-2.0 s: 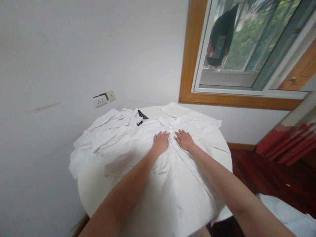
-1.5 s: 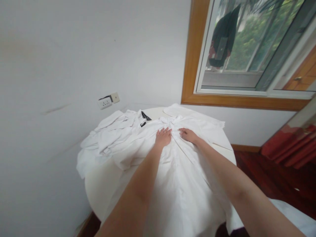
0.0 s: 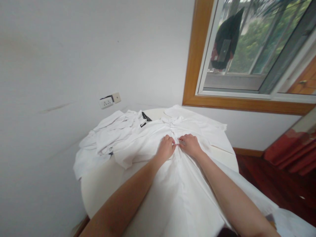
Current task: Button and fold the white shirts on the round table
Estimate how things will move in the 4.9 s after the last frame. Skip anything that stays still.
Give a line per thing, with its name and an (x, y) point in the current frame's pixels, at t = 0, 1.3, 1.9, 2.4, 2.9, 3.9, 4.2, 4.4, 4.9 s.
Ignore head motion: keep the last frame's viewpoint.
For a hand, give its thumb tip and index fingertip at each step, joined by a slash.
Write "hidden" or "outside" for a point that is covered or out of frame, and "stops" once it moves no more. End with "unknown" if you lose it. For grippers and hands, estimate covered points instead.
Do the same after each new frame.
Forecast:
left hand: (176, 145)/(174, 143) (173, 142)/(172, 144) (172, 141)/(172, 143) stops
right hand: (179, 144)/(180, 140) (180, 139)/(179, 142) (178, 141)/(176, 144) (177, 142)/(175, 144) (176, 144)/(175, 144) (177, 145)/(174, 145) (176, 144)/(175, 144) (176, 141)/(175, 143) (177, 144)/(176, 146)

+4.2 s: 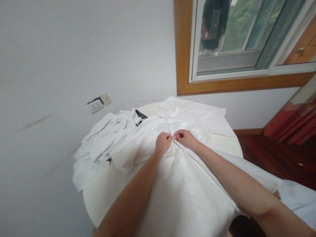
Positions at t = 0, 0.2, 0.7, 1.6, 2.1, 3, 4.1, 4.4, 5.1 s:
white button-up shirt: (179, 162) (178, 162) (178, 162) (179, 163) (179, 163) (179, 163) (176, 160) (176, 153) (178, 152)
left hand: (169, 136)/(172, 139) (170, 135)/(172, 138) (169, 136)/(172, 139) (170, 136)/(172, 141) (171, 138)/(171, 138) (171, 136)/(172, 137) (168, 137)/(170, 131) (167, 132)/(168, 127) (174, 145)/(175, 143)
right hand: (176, 139)/(174, 138) (175, 135)/(175, 137) (176, 138)/(176, 140) (177, 139)/(175, 138) (175, 136)/(177, 141) (175, 133)/(176, 139) (179, 139)/(176, 133) (183, 142)/(177, 135) (182, 137)/(178, 134)

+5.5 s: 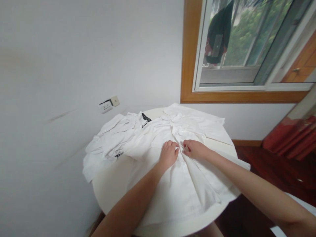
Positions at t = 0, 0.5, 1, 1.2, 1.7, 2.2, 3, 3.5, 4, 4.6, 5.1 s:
right hand: (184, 151)/(184, 147) (190, 137)/(186, 138) (180, 154)/(180, 153) (180, 153)/(179, 152) (183, 150)/(180, 152) (181, 148)/(179, 149) (180, 148)/(178, 149) (177, 149)/(176, 148) stops

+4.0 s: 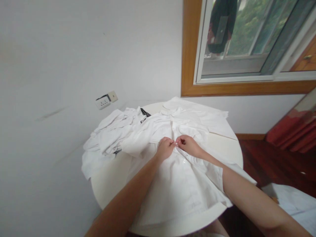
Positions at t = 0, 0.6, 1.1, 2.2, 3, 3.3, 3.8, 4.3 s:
white button-up shirt: (177, 147) (176, 147) (176, 147) (175, 147) (176, 145) (177, 145) (176, 140) (176, 140)
left hand: (174, 143)/(174, 146) (173, 143)/(175, 144) (174, 142)/(174, 144) (172, 141)/(173, 145) (174, 141)/(174, 143) (176, 144)/(176, 141) (174, 140)/(175, 137) (174, 143)/(176, 141)
right hand: (179, 145)/(176, 145) (179, 145)/(177, 143) (178, 145)/(177, 143) (176, 141)/(177, 146) (177, 138)/(180, 145) (178, 136)/(179, 142) (179, 132)/(180, 135) (182, 155)/(183, 153)

